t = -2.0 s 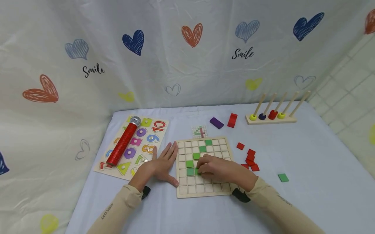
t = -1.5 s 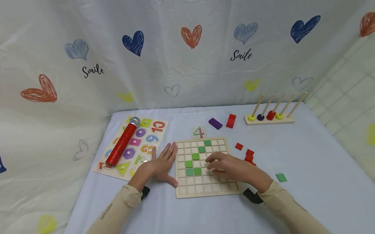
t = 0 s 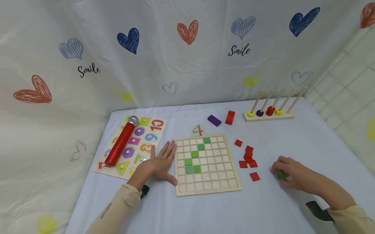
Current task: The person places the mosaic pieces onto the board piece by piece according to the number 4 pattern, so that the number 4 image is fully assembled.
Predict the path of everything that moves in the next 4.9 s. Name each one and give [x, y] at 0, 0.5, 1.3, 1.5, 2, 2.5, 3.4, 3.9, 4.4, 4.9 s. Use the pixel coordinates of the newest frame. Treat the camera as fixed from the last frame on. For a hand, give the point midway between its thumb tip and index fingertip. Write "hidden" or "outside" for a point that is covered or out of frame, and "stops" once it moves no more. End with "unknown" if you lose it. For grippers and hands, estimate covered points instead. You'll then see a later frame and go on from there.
green square tile: [281, 175] [274, 171] [252, 169] [242, 168] [212, 169] [204, 169] stops
right hand: [281, 180] [275, 180] [254, 177] [245, 174] [216, 174] [209, 173] [216, 169] [228, 161] [243, 150] [242, 148]

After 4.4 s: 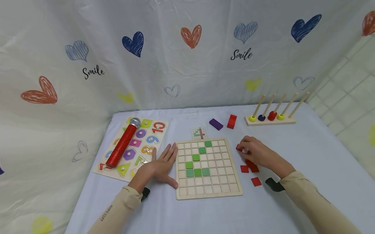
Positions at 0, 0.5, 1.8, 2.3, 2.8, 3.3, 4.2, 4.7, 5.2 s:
red square tile: [240, 148] [239, 147] [209, 150] stops
red square tile: hidden hidden hidden hidden hidden hidden [244, 151] [231, 151] [212, 154]
right hand: [244, 154] [244, 152] [214, 154] [216, 154] [228, 152] [242, 156] [246, 156] [235, 156] [216, 159]

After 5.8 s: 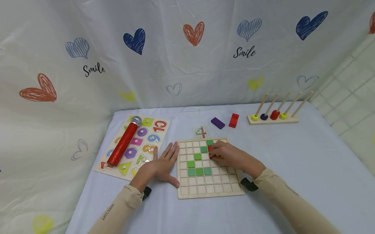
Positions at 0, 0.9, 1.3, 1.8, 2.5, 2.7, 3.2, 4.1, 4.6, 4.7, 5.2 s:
red square tile: hidden hidden [250, 158] [253, 157] [247, 156] [241, 157] [216, 163] stops
right hand: [217, 160] [239, 158] [250, 163] [255, 163] [250, 162] [244, 164] [221, 168] [221, 167] [229, 164] [232, 165] [249, 174]

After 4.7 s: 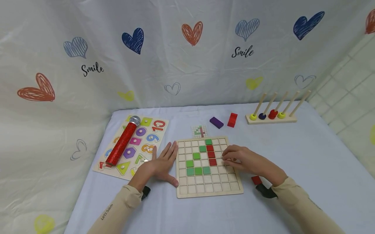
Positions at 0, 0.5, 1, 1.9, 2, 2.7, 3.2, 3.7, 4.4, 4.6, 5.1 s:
red square tile: hidden [245, 168] [244, 166] [226, 167] [222, 167] [213, 170] stops
right hand: [230, 164] [247, 172] [248, 171] [231, 172] [227, 172] [217, 174] [220, 172] [230, 168] [251, 166] [253, 167] [250, 168]

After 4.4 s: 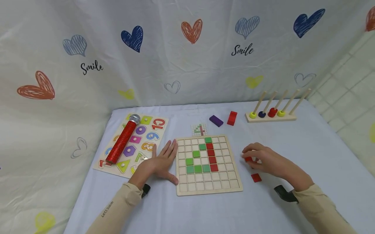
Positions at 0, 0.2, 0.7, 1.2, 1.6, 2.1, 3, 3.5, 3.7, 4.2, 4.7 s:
red square tile: [248, 159] [248, 160] [243, 160] [233, 168] [221, 175] [214, 176] stops
right hand: [250, 164] [253, 165] [250, 166] [240, 173] [229, 181] [221, 181] [226, 182] [240, 178] [251, 175] [260, 172] [253, 176]

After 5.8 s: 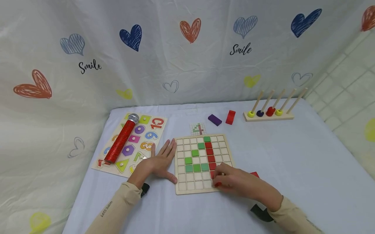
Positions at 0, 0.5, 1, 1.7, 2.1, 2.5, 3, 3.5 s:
red square tile: [255, 175] [255, 175] [255, 175] [255, 175] [255, 175] [253, 175] [244, 172] [229, 169]
right hand: [222, 189] [220, 189] [221, 192] [249, 184] [261, 183] [260, 183] [250, 179] [235, 176]

